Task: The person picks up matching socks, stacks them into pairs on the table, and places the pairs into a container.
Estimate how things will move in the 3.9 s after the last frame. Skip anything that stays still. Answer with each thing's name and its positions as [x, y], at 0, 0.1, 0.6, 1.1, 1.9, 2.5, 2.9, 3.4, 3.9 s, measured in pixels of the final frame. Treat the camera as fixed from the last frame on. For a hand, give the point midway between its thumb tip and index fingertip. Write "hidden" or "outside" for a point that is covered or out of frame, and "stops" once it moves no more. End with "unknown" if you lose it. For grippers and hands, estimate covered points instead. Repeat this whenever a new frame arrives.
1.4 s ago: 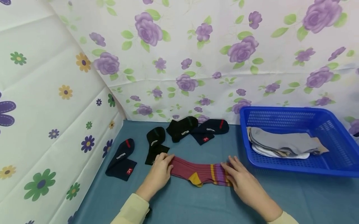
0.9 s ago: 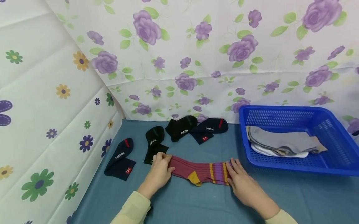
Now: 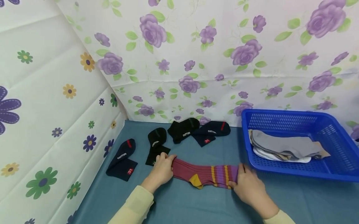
maroon socks with yellow and purple stripes: [200, 173] [201, 173] [200, 173] [200, 173] [200, 170] [221, 147] [242, 136] [275, 129] [292, 135]
left hand: [173, 160] [172, 160] [172, 162] [171, 163] [169, 161] [183, 142] [199, 131] [230, 126] [249, 128]
right hand: [230, 172] [231, 172] [230, 174] [225, 167] [228, 169] [256, 147] [278, 136] [312, 125] [327, 133]

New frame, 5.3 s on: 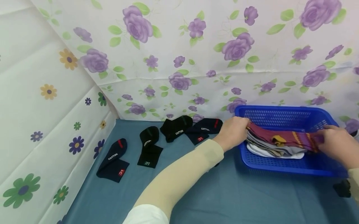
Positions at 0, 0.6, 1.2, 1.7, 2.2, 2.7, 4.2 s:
navy sock with red stripe: [204, 129] [204, 129] [204, 129] [204, 129] [204, 129] [209, 129] [208, 175]
left hand: [242, 129] [228, 125] [204, 149] [196, 166] [195, 145] [199, 130] [204, 159]
right hand: [312, 140] [287, 131] [232, 149] [214, 171] [210, 168] [210, 168] [207, 161]

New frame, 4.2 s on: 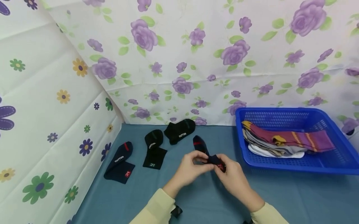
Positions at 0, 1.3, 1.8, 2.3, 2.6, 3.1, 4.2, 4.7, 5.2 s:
navy sock with red stripe: [209, 157] [195, 163] [197, 169] [199, 170] [199, 167] [198, 167] [202, 168] [206, 171] [206, 171]
left hand: [207, 159] [180, 155] [181, 163] [183, 165] [183, 166] [184, 160] [188, 164] [172, 148] [136, 148]
right hand: [210, 160] [214, 161] [215, 165] [216, 165] [217, 161] [214, 167] [216, 167] stops

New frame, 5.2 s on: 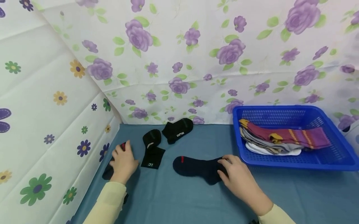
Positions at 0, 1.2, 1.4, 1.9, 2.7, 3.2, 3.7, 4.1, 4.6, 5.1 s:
navy sock with red stripe: [112, 166] [137, 161] [145, 149] [180, 145] [204, 150] [199, 153] [196, 152] [196, 151] [195, 147] [198, 152]
left hand: [134, 148] [132, 153] [138, 143] [176, 138] [202, 151] [192, 143] [184, 142] [181, 141] [176, 140] [180, 144]
right hand: [214, 165] [215, 166] [213, 163] [198, 160] [200, 159] [207, 157] [211, 156] [214, 155] [218, 151] [219, 148]

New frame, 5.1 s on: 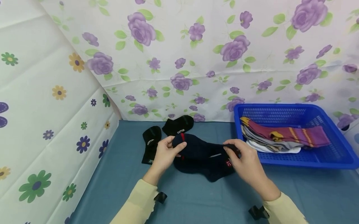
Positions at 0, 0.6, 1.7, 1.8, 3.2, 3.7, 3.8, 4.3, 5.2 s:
navy sock with red stripe: [201, 150] [200, 157] [202, 163] stops
left hand: [182, 141] [179, 149] [178, 157] [178, 156] [185, 156] [183, 157] [184, 157] [180, 155] [179, 157]
right hand: [221, 146] [222, 154] [219, 159] [219, 160] [214, 162] [217, 159] [218, 157] [221, 160] [222, 159]

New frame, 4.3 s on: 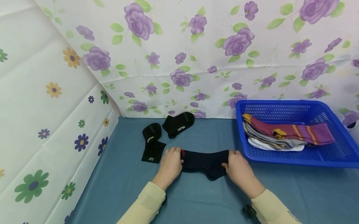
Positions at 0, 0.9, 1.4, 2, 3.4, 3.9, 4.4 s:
navy sock with red stripe: [204, 166] [204, 168] [202, 168] [200, 161] [242, 133] [271, 123] [280, 125]
navy sock with red stripe: [204, 161] [204, 163] [202, 163] [201, 156] [242, 128] [270, 118] [280, 120]
left hand: [180, 153] [180, 154] [180, 156] [176, 149] [209, 123] [237, 112] [246, 115]
right hand: [223, 158] [223, 157] [220, 160] [215, 150] [263, 124] [289, 116] [300, 116]

